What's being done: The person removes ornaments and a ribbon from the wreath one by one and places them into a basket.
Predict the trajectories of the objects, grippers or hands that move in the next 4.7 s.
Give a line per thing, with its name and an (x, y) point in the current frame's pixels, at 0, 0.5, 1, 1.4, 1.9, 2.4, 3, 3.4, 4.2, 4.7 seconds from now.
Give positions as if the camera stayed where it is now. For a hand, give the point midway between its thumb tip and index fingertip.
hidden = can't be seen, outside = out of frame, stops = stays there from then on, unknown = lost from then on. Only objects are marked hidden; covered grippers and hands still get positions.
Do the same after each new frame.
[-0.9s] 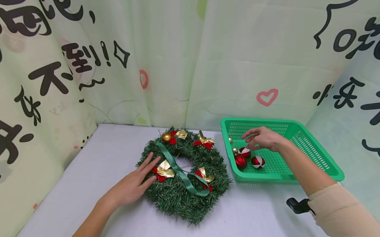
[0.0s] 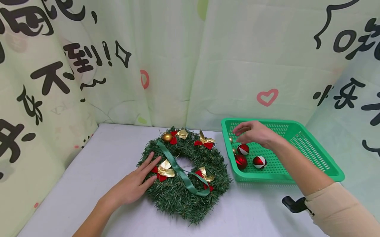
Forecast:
right hand: (238, 136) (232, 134) (224, 133) (216, 132) (202, 130) (191, 130) (183, 129) (180, 130) (173, 134) (172, 136)

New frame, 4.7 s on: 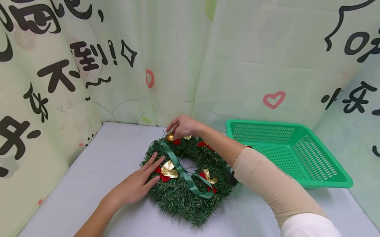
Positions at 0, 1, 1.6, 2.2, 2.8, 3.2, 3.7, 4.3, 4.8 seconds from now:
gold ball ornament: (170, 137) (169, 138) (169, 138) (169, 137) (170, 137) (173, 136) (177, 135) (178, 139) (182, 139)
right hand: (176, 136) (174, 140) (174, 140) (174, 138) (175, 138) (178, 138) (182, 137) (182, 140) (187, 140)

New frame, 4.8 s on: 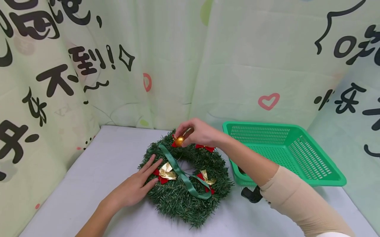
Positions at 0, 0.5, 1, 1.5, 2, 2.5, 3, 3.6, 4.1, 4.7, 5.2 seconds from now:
gold ball ornament: (180, 141) (188, 138) (200, 137) (210, 137) (221, 139) (231, 141) (242, 144) (251, 150) (252, 154) (245, 156) (248, 156)
right hand: (184, 142) (193, 139) (203, 137) (215, 137) (223, 139) (234, 140) (245, 143) (252, 149) (253, 154) stops

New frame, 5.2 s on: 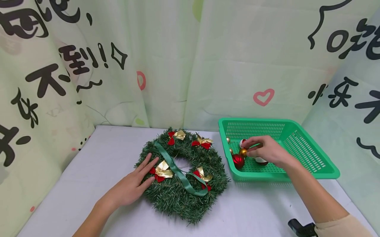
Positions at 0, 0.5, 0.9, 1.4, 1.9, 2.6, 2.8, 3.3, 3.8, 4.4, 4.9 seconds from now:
right hand: (247, 149) (243, 148) (237, 148) (227, 155) (215, 167) (206, 178) (204, 180) (201, 181) (201, 181) (204, 177) (204, 177)

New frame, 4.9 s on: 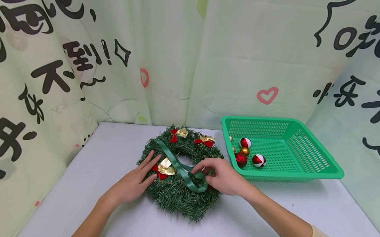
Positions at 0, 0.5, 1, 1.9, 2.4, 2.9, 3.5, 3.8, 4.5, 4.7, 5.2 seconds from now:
green ribbon: (189, 182) (190, 182) (190, 182) (193, 176) (204, 161) (217, 155) (232, 140) (240, 137) (253, 134) (260, 133) (277, 141)
right hand: (206, 175) (206, 177) (208, 171) (214, 158) (222, 147) (234, 138) (253, 124) (260, 119) (274, 113) (278, 112) (293, 104)

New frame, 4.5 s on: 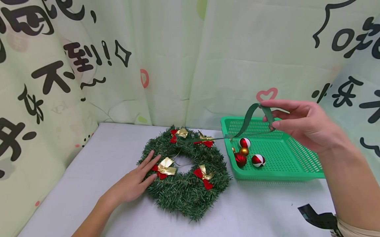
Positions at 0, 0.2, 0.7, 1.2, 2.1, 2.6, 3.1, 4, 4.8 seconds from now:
green ribbon: (252, 134) (259, 133) (276, 140) (282, 131) (276, 129) (276, 129) (273, 137) (253, 158) (237, 157)
right hand: (273, 113) (277, 112) (292, 105) (302, 91) (289, 88) (281, 98) (270, 110) (251, 135) (241, 154)

